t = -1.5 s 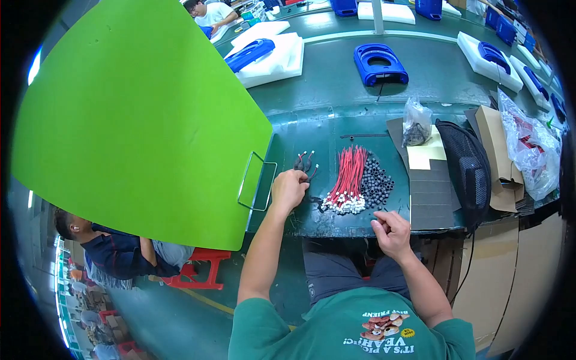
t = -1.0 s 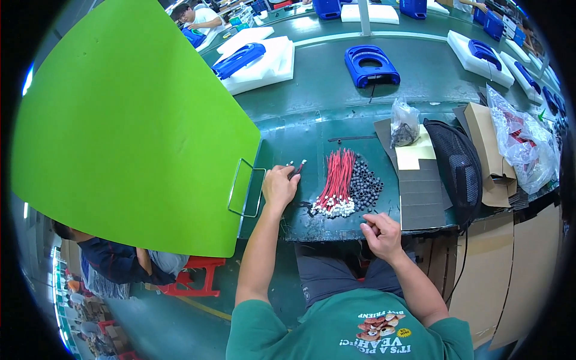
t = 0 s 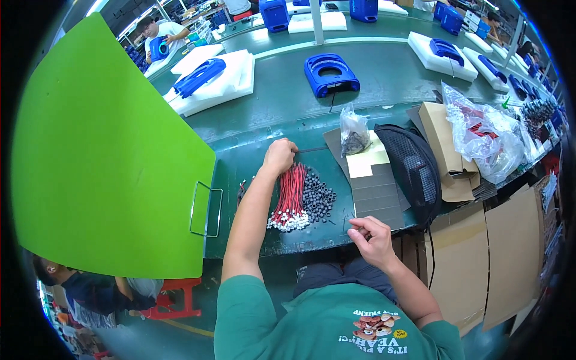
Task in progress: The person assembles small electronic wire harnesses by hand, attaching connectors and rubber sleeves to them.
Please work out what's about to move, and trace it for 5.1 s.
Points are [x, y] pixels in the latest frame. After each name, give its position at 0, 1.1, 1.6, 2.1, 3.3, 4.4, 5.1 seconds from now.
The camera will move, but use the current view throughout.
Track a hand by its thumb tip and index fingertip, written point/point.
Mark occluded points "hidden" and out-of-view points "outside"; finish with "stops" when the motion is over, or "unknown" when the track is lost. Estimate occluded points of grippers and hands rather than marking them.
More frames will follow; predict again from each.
pile of small black sleeves: [318, 196] [318, 196] [315, 196] [323, 194] [329, 192] [326, 197] [326, 197]
left hand: [292, 152]/[294, 148] [302, 194]/[285, 178] [294, 198]/[280, 187] [292, 196]/[279, 186] [298, 198]/[282, 183] [296, 191]/[280, 179] [385, 231]/[381, 218]
right hand: [352, 230]/[353, 222] [306, 232]/[308, 219] [311, 209]/[313, 192] [309, 183]/[315, 165] [312, 212]/[308, 197] [380, 187]/[381, 173] [390, 179]/[380, 169]

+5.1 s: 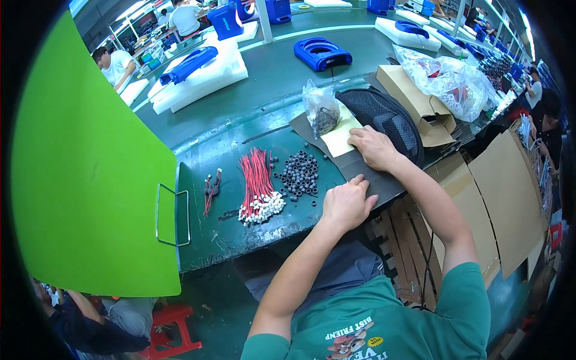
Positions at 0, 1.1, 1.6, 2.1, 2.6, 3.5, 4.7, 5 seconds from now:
dark gray adhesive foam strip: hidden [378, 92] [355, 205] [374, 147] [341, 139] [343, 135] [348, 141] [348, 141]
left hand: [375, 196]/[365, 184] [371, 193]/[363, 179] [333, 210]/[338, 201] [322, 209]/[329, 200] [356, 197]/[351, 185] [357, 199]/[350, 189] [364, 189]/[356, 170] [286, 221]/[282, 213]
right hand: [363, 146]/[351, 138] [387, 83]/[387, 80] [366, 200]/[373, 189] [390, 148]/[390, 140] [350, 132]/[349, 128] [358, 127]/[354, 126] [376, 149]/[384, 126] [354, 198]/[355, 186]

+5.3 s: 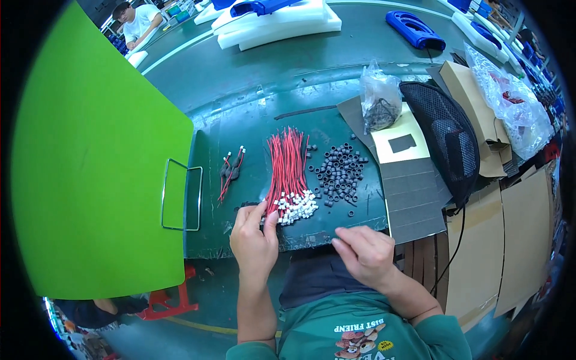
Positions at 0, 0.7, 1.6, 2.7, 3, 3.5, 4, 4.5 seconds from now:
red and black wire with white connector: hidden [269, 201] [333, 253] [320, 257] [322, 256] [333, 274] [344, 262] [356, 250]
small black sleeve ring: hidden hidden [307, 234] [300, 246] [305, 247] [318, 257] [331, 265] [343, 273]
left hand: [273, 214]/[264, 203] [260, 225]/[257, 220] [299, 234]/[302, 210] [286, 246]/[293, 228] [292, 248]/[300, 228] [306, 253]/[313, 249] [335, 274]/[336, 273] [337, 267]/[341, 264]
right hand: [339, 242]/[342, 233] [329, 245]/[332, 236] [352, 255]/[352, 255] [335, 265]/[338, 264] [334, 261]/[337, 263] [334, 260]/[328, 247] [345, 262]/[343, 262] [382, 219]/[373, 218]

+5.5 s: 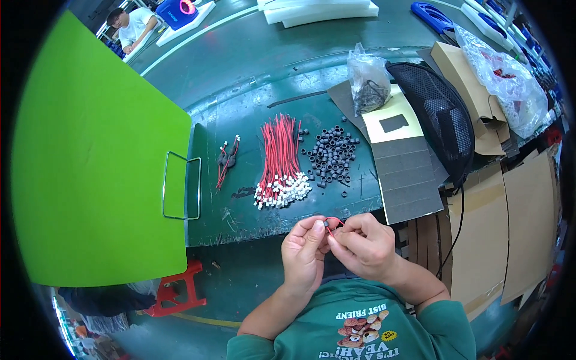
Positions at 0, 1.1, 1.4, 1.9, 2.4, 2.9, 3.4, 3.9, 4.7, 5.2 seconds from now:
red and black wire with white connector: [331, 228] [351, 249] [346, 243] [348, 249] [359, 210] [354, 217] [352, 218] [351, 217] [361, 233] [375, 212]
small black sleeve ring: [326, 223] [338, 242] [341, 248] [349, 227] [358, 204] [353, 213] [351, 214] [351, 215] [362, 239] [373, 216]
left hand: [317, 224]/[322, 218] [336, 238]/[345, 234] [341, 242]/[351, 238] [344, 253]/[342, 251] [342, 206]/[360, 200] [347, 214]/[354, 202] [344, 216]/[349, 207] [343, 216]/[349, 207] [361, 238]/[366, 232] [370, 224]/[376, 223]
right hand: [336, 237]/[340, 237] [338, 228]/[335, 225] [356, 202]/[357, 209] [365, 224]/[365, 230] [368, 254]/[374, 252] [360, 230]/[355, 222] [358, 228]/[354, 229] [352, 229]/[349, 227] [359, 211]/[366, 216] [391, 179]/[386, 173]

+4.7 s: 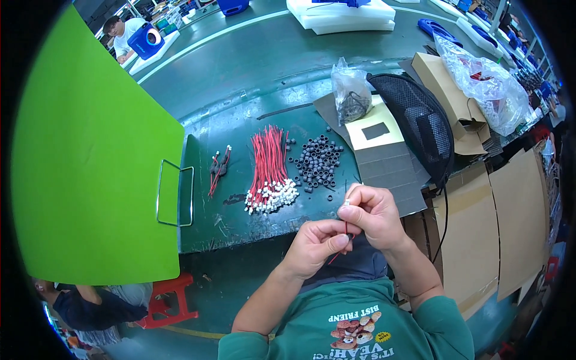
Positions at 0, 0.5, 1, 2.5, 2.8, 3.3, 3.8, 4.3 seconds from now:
dark gray adhesive foam strip: [375, 131] [375, 131] [367, 130] [378, 183] [378, 187] [373, 194] [371, 197] [360, 203]
red and black wire with white connector: [347, 232] [358, 213] [367, 165] [366, 173] [365, 181] [360, 194] [362, 196] [351, 206]
small black sleeve ring: [348, 238] [358, 216] [369, 166] hidden hidden hidden hidden hidden
left hand: [346, 237]/[351, 231] [355, 224]/[360, 223] [371, 172]/[374, 171] [374, 198]/[376, 189] [361, 194]/[371, 190] [346, 195]/[358, 191] [334, 186]/[349, 188] [351, 198]/[358, 191]
right hand: [343, 211]/[350, 215] [372, 180]/[367, 175] [369, 133]/[362, 127] [381, 184]/[394, 167] [383, 190]/[395, 173] [383, 191]/[389, 177] [376, 199]/[385, 186] [365, 205]/[371, 193]

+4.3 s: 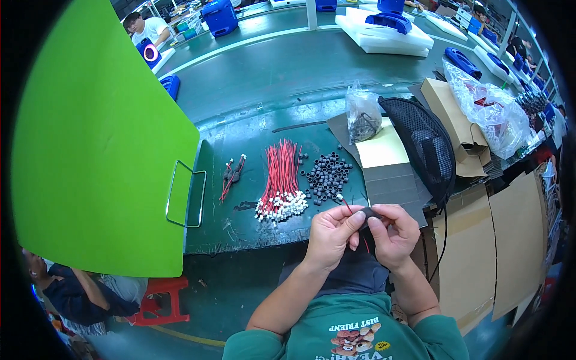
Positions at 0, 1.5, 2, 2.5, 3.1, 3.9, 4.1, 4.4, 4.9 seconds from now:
dark gray adhesive foam strip: [367, 216] [358, 218] [360, 218] [356, 228] [300, 206] [246, 183] stops
red and black wire with white connector: [358, 220] [353, 214] [360, 216] [357, 226] [295, 221] [245, 184] stops
red and black wire with white connector: hidden hidden hidden hidden hidden hidden hidden [264, 208] [331, 212]
left hand: [359, 211]/[365, 206] [349, 216]/[351, 204] [355, 222]/[351, 211] [349, 229]/[354, 226] [294, 215]/[299, 221] [240, 185]/[227, 176] [261, 219]/[254, 214] [259, 227]/[256, 226] [310, 261]/[305, 258]
right hand: [372, 219]/[378, 207] [369, 217]/[368, 205] [360, 221]/[361, 204] [357, 225]/[350, 216] [326, 220]/[330, 213] [320, 215]/[325, 213] [321, 214]/[325, 212] [323, 219]/[325, 217] [327, 225]/[316, 223]

